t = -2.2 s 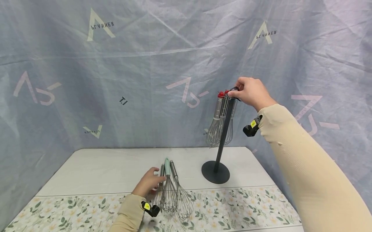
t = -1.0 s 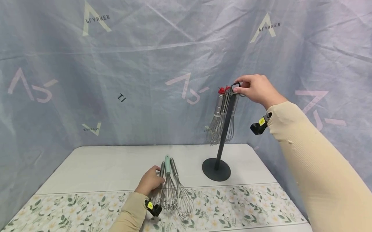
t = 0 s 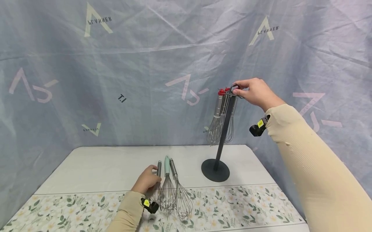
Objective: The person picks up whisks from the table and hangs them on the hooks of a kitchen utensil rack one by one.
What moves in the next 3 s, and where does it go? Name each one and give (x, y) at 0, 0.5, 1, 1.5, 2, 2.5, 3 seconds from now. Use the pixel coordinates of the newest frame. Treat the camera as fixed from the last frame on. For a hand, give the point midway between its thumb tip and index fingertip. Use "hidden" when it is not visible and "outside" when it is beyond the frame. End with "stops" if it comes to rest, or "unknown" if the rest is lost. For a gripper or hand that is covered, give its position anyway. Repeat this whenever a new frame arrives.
steel whisk with straight handle: (158, 181) (158, 178) (157, 170) (159, 158) (166, 145) (174, 134) (181, 128)
left hand: (159, 174) (160, 172) (159, 163) (161, 151) (168, 138) (176, 127) (182, 121)

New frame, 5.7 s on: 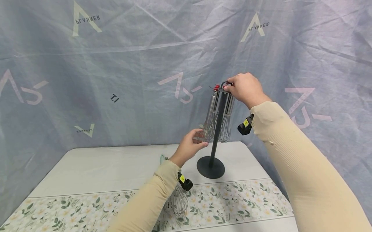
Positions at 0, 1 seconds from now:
left hand: (206, 136) (167, 158)

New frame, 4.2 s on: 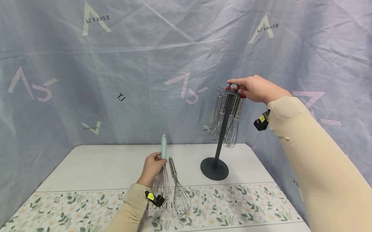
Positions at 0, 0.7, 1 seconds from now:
whisk with mint green handle: (163, 165) (167, 149) (171, 144)
left hand: (165, 156) (169, 140) (173, 135)

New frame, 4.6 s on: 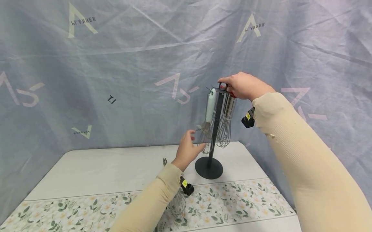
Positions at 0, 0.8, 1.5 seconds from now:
left hand: (201, 137) (165, 163) (168, 169)

